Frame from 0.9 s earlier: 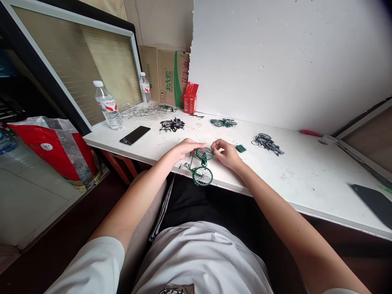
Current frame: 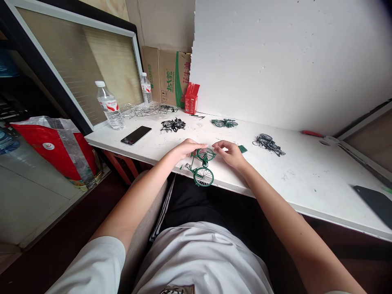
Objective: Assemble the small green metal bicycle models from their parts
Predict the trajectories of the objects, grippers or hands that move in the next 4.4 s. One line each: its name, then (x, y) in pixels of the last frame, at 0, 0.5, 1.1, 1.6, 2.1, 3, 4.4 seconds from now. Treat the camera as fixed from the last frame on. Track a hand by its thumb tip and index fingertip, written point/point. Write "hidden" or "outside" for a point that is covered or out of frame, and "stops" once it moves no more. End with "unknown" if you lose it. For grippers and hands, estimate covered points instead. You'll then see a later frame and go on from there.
green model bicycle: (202, 166) (203, 167) (204, 167) (207, 166) (215, 156) (212, 154) (212, 161)
left hand: (211, 147)/(205, 150) (213, 148)/(206, 152) (213, 150)/(205, 153) (215, 149)/(208, 150) (221, 143)/(216, 143) (211, 140)/(208, 139) (213, 143)/(211, 143)
right hand: (214, 147)/(214, 149) (213, 149)/(212, 151) (214, 149)/(213, 151) (215, 145)/(214, 147) (219, 140)/(219, 142) (223, 162)/(220, 157) (215, 141)/(213, 141)

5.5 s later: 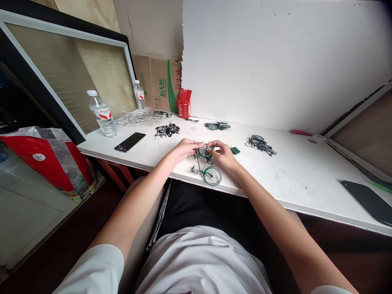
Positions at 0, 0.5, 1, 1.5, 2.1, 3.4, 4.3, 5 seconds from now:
right hand: (209, 149)/(207, 146) (210, 151)/(206, 147) (210, 153)/(206, 149) (211, 150)/(206, 148) (212, 144)/(206, 147) (222, 147)/(223, 148) (219, 141)/(219, 141) (219, 142)/(219, 141)

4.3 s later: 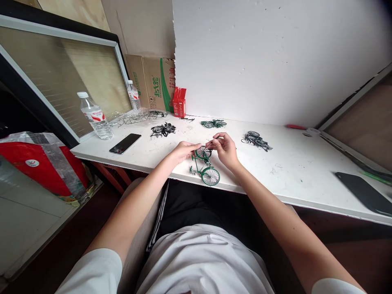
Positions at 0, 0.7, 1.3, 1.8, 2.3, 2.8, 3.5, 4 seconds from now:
right hand: (214, 139)/(215, 139) (214, 140)/(214, 139) (213, 142)/(213, 140) (212, 141)/(213, 140) (213, 141)/(213, 140) (213, 141)/(213, 139) (209, 144)/(208, 143) (209, 144)/(207, 141)

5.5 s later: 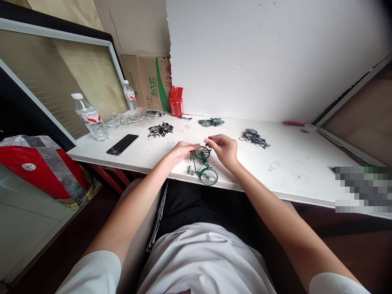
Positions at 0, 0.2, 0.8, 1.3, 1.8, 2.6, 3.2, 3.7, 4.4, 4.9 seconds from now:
green model bicycle: (203, 165) (203, 165) (203, 165) (203, 165) (202, 165) (205, 161) (199, 137) (199, 130) stops
small thin screwdriver: (207, 143) (208, 143) (207, 143) (205, 143) (206, 142) (210, 142) (210, 131) stops
left hand: (204, 145)/(200, 148) (205, 145)/(201, 148) (205, 146)/(200, 149) (204, 145)/(200, 148) (204, 146)/(201, 148) (203, 145)/(202, 143) (198, 127)/(193, 126) (200, 127)/(196, 124) (199, 131)/(197, 127) (201, 132)/(199, 126)
right hand: (206, 141)/(207, 139) (207, 141)/(206, 137) (205, 140)/(209, 140) (206, 140)/(205, 137) (206, 140)/(206, 138) (209, 137)/(212, 138) (213, 135)/(210, 133) (215, 135)/(210, 132) (212, 133)/(209, 139) (216, 129)/(215, 143)

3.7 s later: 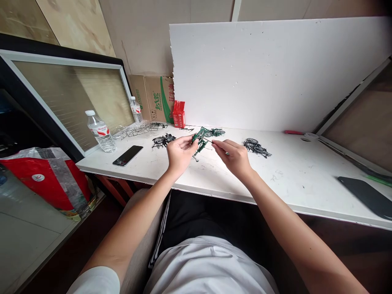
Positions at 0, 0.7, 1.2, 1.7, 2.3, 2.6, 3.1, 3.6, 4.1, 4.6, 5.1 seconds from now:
green model bicycle: (200, 142) (199, 143) (199, 141) (200, 141) (200, 143) (200, 143) (199, 143) (198, 145) (205, 155) (211, 147) (207, 151)
small thin screwdriver: (209, 141) (209, 144) (210, 144) (208, 143) (208, 146) (208, 145) (208, 147) (214, 142) (230, 136) (241, 135) (216, 156)
left hand: (201, 140)/(197, 136) (200, 143)/(198, 139) (202, 144)/(200, 139) (200, 143)/(198, 138) (201, 145)/(198, 141) (201, 145)/(198, 141) (201, 146)/(199, 142) (197, 140)/(195, 138) (207, 146)/(203, 143) (200, 141)/(198, 139) (201, 149)/(202, 145)
right hand: (216, 147)/(211, 144) (212, 145)/(210, 150) (216, 141)/(215, 154) (212, 148)/(210, 148) (212, 149)/(208, 152) (212, 148)/(209, 153) (213, 149)/(210, 155) (219, 143)/(219, 154) (212, 151)/(225, 147) (217, 145)/(232, 145) (209, 158)/(210, 161)

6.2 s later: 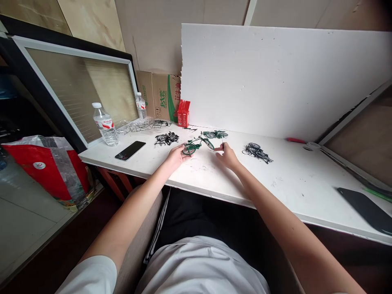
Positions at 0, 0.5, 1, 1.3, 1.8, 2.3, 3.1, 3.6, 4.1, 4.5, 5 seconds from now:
green model bicycle: (198, 146) (197, 148) (196, 155) (194, 158) (198, 166) (199, 167) (199, 167) (200, 167) (204, 169) (206, 169) (202, 162)
left hand: (186, 146)/(188, 145) (186, 146)/(187, 144) (185, 151)/(186, 150) (185, 152)/(185, 153) (186, 156)/(187, 157) (188, 158)/(188, 158) (188, 157)/(188, 158) (188, 157)/(187, 158) (190, 162)/(192, 155) (192, 164)/(192, 153) (195, 158)/(192, 153)
right hand: (219, 154)/(221, 150) (217, 154)/(215, 151) (218, 153)/(221, 156) (226, 142)/(222, 150) (221, 150)/(223, 155) (223, 155)/(219, 156) (221, 167)/(216, 166) (224, 166)/(219, 165) (230, 161)/(225, 157) (240, 156)/(233, 153) (214, 170)/(207, 168)

